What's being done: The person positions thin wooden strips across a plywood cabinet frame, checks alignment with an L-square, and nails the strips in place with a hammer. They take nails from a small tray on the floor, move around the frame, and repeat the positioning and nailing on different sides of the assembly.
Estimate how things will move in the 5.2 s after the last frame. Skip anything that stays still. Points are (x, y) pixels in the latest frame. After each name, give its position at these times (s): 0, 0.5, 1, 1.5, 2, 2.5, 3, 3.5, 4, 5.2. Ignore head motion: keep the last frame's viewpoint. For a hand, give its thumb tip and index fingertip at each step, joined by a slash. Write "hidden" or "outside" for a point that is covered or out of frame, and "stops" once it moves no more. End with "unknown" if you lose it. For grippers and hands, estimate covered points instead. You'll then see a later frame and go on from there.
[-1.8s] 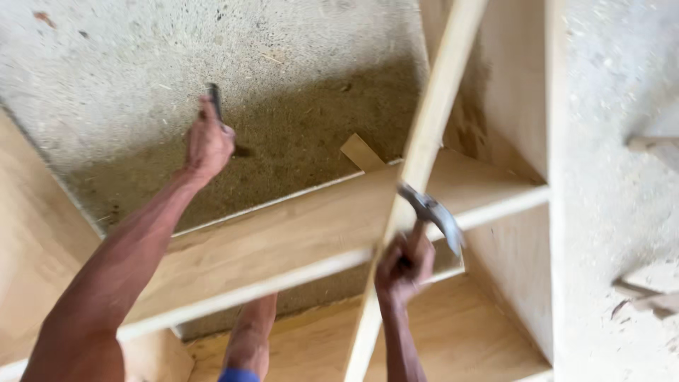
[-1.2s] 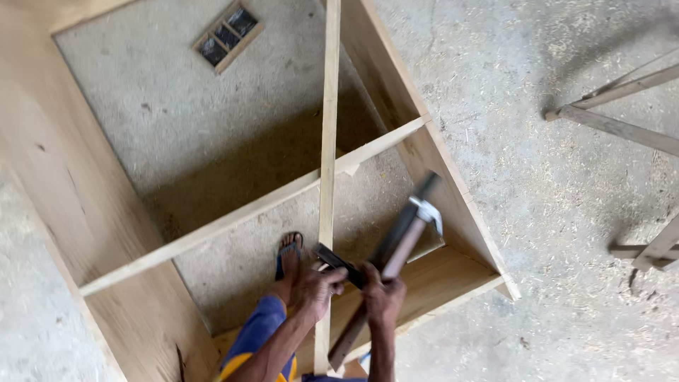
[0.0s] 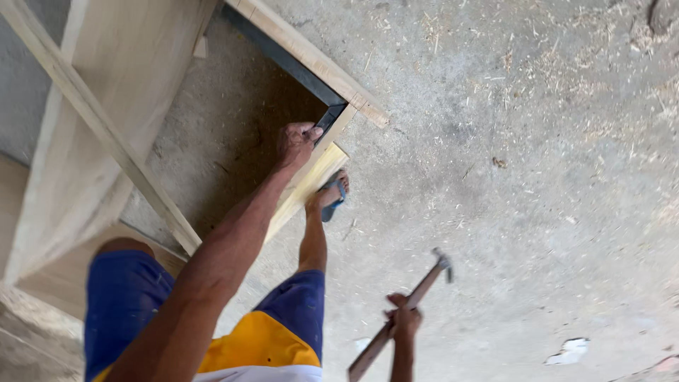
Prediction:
claw hammer with wooden handle: (408, 306) (384, 292) (441, 246) (422, 108) (374, 60) (427, 87) (425, 156) (430, 119) (431, 124) (419, 131)
small steel nail: hidden hidden hidden hidden hidden (327, 63) (358, 99) (355, 99) (354, 104) (363, 97)
left hand: (327, 123)/(322, 127) (334, 118)/(331, 121) (345, 115)/(342, 115) (318, 109)/(318, 107) (287, 131)/(289, 132) (328, 81)/(332, 72) (351, 107)/(351, 113) (349, 111)/(349, 114) (347, 114)/(348, 116) (326, 132)/(324, 88)
right hand: (394, 294)/(396, 291) (367, 292)/(368, 290) (420, 247)/(425, 248) (426, 137)/(429, 100) (367, 83)/(344, 55) (418, 103)/(424, 81) (416, 159)/(422, 155) (429, 125)/(441, 97) (431, 126)/(438, 113) (458, 113)/(468, 103)

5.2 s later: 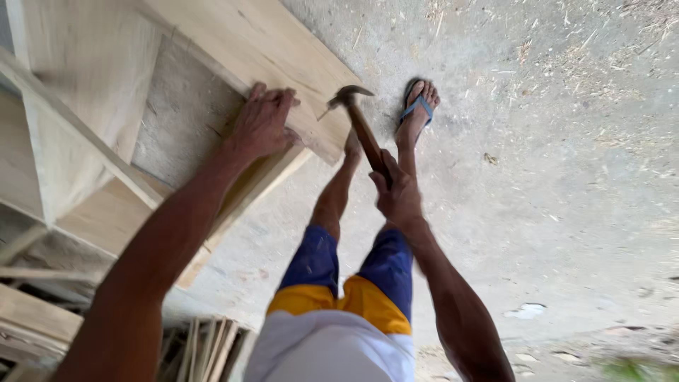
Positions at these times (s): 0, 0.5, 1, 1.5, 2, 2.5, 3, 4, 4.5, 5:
metal L-square with black handle: hidden hidden hidden hidden hidden hidden hidden (277, 49) (258, 91) (282, 92)
claw hammer with wooden handle: (376, 159) (393, 167) (495, 100) (627, 105) (573, 122) (380, 178) (418, 175) (429, 45) (449, 42) (447, 134)
left hand: (294, 136)/(293, 90) (299, 140)/(292, 90) (298, 140)/(293, 92) (300, 145)/(296, 97) (300, 148)/(293, 97) (307, 145)/(298, 95) (312, 139)/(310, 89) (308, 71)/(301, 53) (295, 75)/(284, 63) (289, 122)/(280, 112)
right hand: (415, 150)/(434, 133) (410, 152)/(410, 148) (477, 132)/(463, 147) (556, 115)/(529, 126) (490, 138)/(474, 151) (417, 168)/(418, 182) (414, 180)/(421, 171) (435, 70)/(431, 86) (449, 46)/(446, 67) (429, 109)/(431, 128)

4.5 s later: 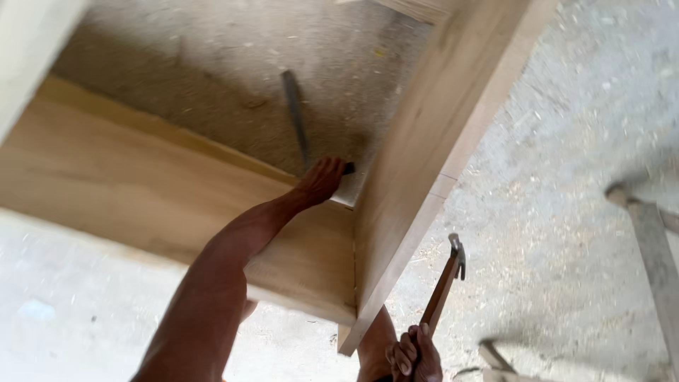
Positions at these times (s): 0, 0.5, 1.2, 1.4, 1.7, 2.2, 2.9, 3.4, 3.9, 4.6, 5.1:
metal L-square with black handle: (299, 129) (348, 207) (367, 217) (362, 219) (363, 215) (381, 227) (382, 231) (390, 200) outside outside outside
claw hammer with wooden handle: (434, 308) (381, 358) outside outside outside outside outside outside (507, 360) (558, 296) (577, 289)
left hand: (340, 173)/(347, 157) (320, 228)/(315, 200) (322, 265)/(332, 247) (314, 265)/(326, 248) (314, 261)/(327, 244) (326, 268)/(343, 252) (342, 281)/(359, 264) (342, 249)/(366, 240) outside outside outside
right hand: (430, 307)/(418, 316) (389, 329)/(377, 342) (392, 375)/outside outside outside outside (404, 369)/(396, 380) (420, 362)/(408, 378) (501, 327)/(494, 346) (548, 286)/(540, 309) (564, 272)/(559, 293)

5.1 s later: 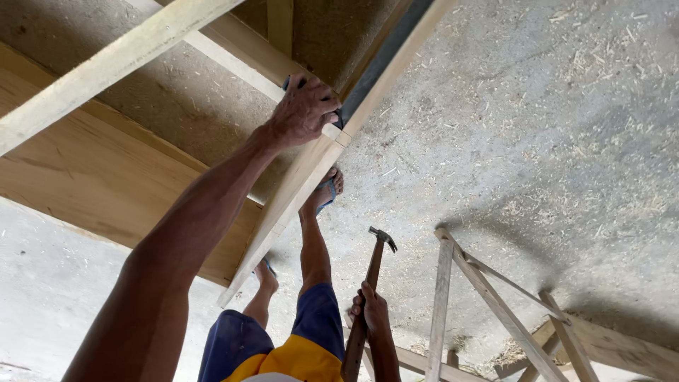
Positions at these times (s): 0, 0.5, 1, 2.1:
metal L-square with black handle: (369, 80) (378, 76) (281, 96) (306, 123)
claw hammer with wooden handle: (368, 292) (392, 245) (333, 265) (358, 215)
left hand: (342, 119)/(341, 110) (348, 122)/(346, 110) (275, 143)/(268, 140) (282, 184)/(284, 180)
right hand: (365, 281)/(360, 292) (376, 262)/(379, 251) (355, 274)/(344, 248) (366, 234)/(375, 218)

